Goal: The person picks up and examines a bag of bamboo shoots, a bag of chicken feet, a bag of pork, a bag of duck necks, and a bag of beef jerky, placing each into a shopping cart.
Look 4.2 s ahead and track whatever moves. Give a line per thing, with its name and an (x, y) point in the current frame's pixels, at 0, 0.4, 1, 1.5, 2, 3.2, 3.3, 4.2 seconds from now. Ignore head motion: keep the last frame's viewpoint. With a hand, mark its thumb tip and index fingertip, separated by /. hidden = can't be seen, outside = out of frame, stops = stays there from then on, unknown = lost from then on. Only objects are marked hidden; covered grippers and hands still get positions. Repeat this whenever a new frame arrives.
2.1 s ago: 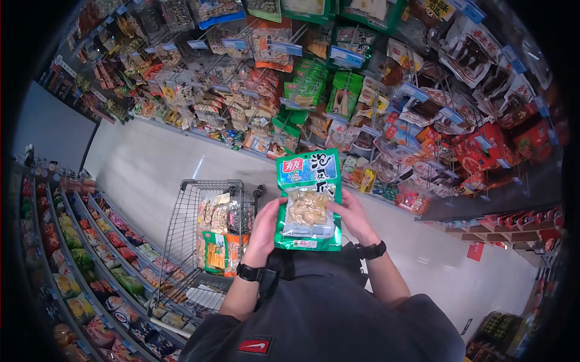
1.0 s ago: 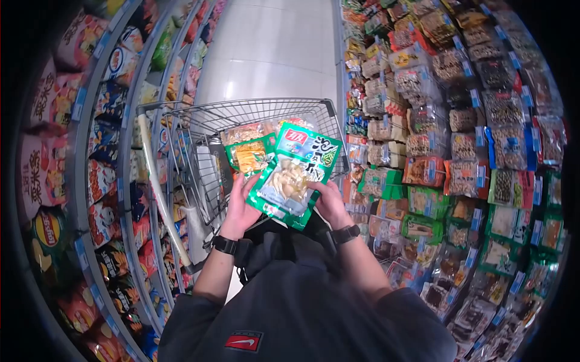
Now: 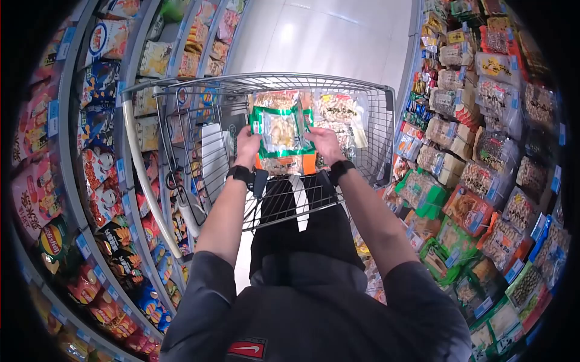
green bag of chicken feet: (281, 129) (282, 107) stops
clear bag of pork trotter with yellow label: (444, 325) (444, 325) (444, 325) (444, 325) (444, 325) (442, 323) (441, 322) (425, 347)
left hand: (260, 136)/(257, 128) (253, 141)/(244, 138) (287, 211)/(287, 204) (350, 259)/(352, 244) (377, 312)/(378, 303) (439, 322)/(448, 314) (439, 320)/(446, 312) (421, 341)/(425, 337)
right hand: (305, 135)/(308, 130) (324, 146)/(324, 144) (345, 244)/(344, 237) (378, 289)/(376, 281) (378, 322)/(378, 315) (429, 318)/(428, 318) (429, 317)/(428, 316) (411, 344)/(414, 341)

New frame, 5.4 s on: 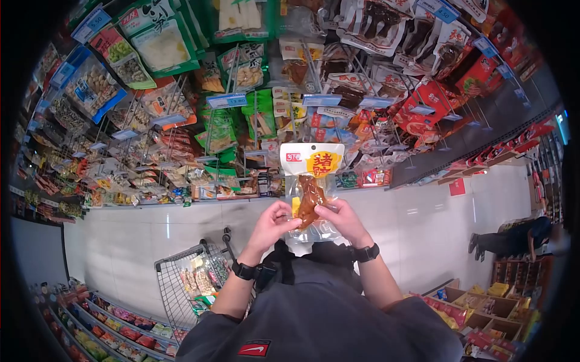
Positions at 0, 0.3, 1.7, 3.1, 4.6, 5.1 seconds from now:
clear bag of pork trotter with yellow label: (311, 191) (300, 202) (340, 192) (328, 193) (328, 190) (337, 191)
left hand: (298, 219)/(293, 209) (302, 212)/(301, 198) (331, 217)/(320, 203) (310, 211)/(308, 196) (307, 208)/(302, 192) (314, 205)/(313, 192)
right hand: (318, 210)/(311, 203) (313, 218)/(305, 215) (343, 224)/(335, 200) (353, 225)/(340, 205) (361, 192)/(360, 178) (357, 199)/(347, 184)

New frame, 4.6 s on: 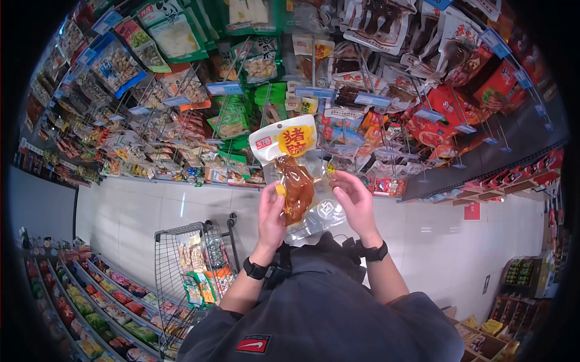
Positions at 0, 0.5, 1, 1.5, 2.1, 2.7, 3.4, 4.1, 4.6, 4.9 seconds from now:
clear bag of pork trotter with yellow label: (296, 179) (307, 184) (309, 186) (311, 185) (315, 202) (328, 194) (339, 208) (281, 238) (225, 279) (211, 290)
left hand: (279, 196)/(279, 180) (288, 195)/(291, 183) (295, 194)/(299, 183) (301, 199)/(299, 187) (308, 211)/(308, 193) (331, 193)/(331, 191) (328, 208)/(337, 206) (275, 277)/(266, 258) (203, 320)/(200, 306) (187, 331)/(187, 319)
right hand: (338, 190)/(339, 175) (334, 197)/(328, 180) (332, 199)/(331, 183) (324, 205)/(329, 189) (329, 210)/(332, 200) (367, 198)/(371, 174) (388, 193)/(375, 198) (288, 262)/(292, 258) (200, 306)/(197, 291) (177, 296)/(173, 273)

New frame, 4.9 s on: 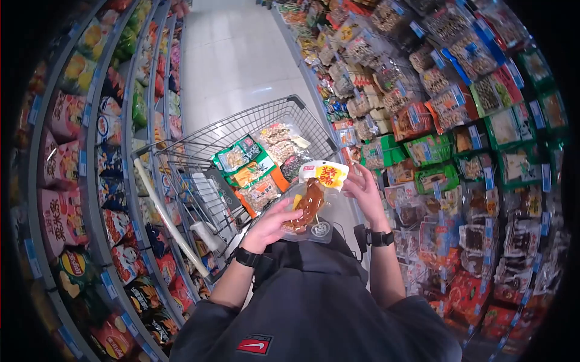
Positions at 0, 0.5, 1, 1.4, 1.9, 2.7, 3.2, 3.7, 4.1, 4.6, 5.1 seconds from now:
clear bag of pork trotter with yellow label: (314, 200) (265, 169) (263, 174) (301, 169) (300, 164) stops
white bag of duck necks: (474, 239) (474, 239) (474, 239) (474, 239) (474, 239) (474, 239) (474, 239) (474, 239) (472, 239) (466, 254) (458, 266)
left hand: (301, 212)/(304, 200) (229, 180)/(237, 174) (249, 184)/(247, 181) (287, 174)/(286, 173) (274, 168)/(270, 165) (307, 204)/(306, 199) (398, 226)/(395, 222) (447, 250)/(446, 245) (474, 244)/(477, 227) (474, 251)/(473, 251) (468, 265)/(466, 265)
right hand: (347, 183)/(358, 165) (283, 136)/(282, 133) (277, 151)/(280, 148) (320, 150)/(322, 150) (289, 160)/(292, 163) (343, 219)/(343, 213) (408, 242)/(404, 237) (452, 261)/(454, 257) (475, 252)/(479, 254) (471, 267)/(470, 266) (461, 277)/(460, 273)

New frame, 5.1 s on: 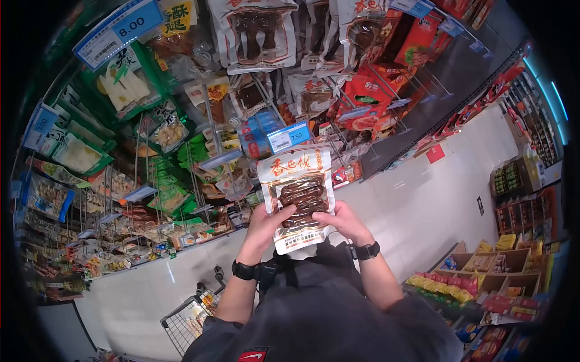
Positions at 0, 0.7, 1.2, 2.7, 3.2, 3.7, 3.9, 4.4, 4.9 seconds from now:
white bag of duck necks: (299, 198) (318, 207) (317, 214) (304, 208) (308, 215) (311, 211) (317, 202) (314, 201) (312, 219)
left hand: (292, 208)/(294, 199) (318, 213)/(314, 203) (326, 229)/(317, 216) (309, 231)/(309, 218) (300, 231)/(301, 220) (302, 226)/(300, 215) (316, 233)/(304, 216) (313, 230)/(300, 212) (292, 224)/(294, 217)
right hand: (316, 216)/(310, 210) (342, 215)/(332, 208) (336, 226)/(329, 218) (332, 212)/(332, 192) (340, 209)/(334, 213) (344, 205)/(335, 210) (349, 196)/(339, 198) (344, 198)/(337, 197) (337, 216)/(330, 207)

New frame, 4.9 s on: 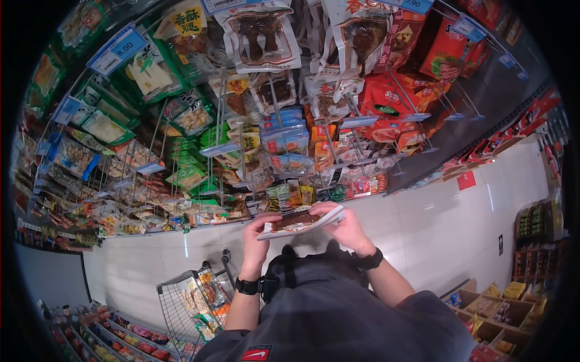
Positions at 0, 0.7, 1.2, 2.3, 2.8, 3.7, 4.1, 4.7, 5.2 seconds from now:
white bag of duck necks: (301, 222) (297, 208) (306, 222) (363, 198) (353, 193) (220, 322) outside outside (178, 339)
left hand: (276, 223)/(279, 216) (275, 228)/(270, 208) (273, 219)/(279, 212) (340, 217)/(342, 207) (348, 232)/(340, 220) (242, 346)/(236, 329) outside/(209, 360) outside (188, 354)/(182, 347)
right hand: (321, 225)/(314, 214) (321, 211)/(330, 186) (335, 206)/(327, 209) (384, 198)/(382, 193) (383, 201)/(382, 200) (250, 334)/(241, 329) outside outside/(202, 356) (165, 322)/(155, 312)

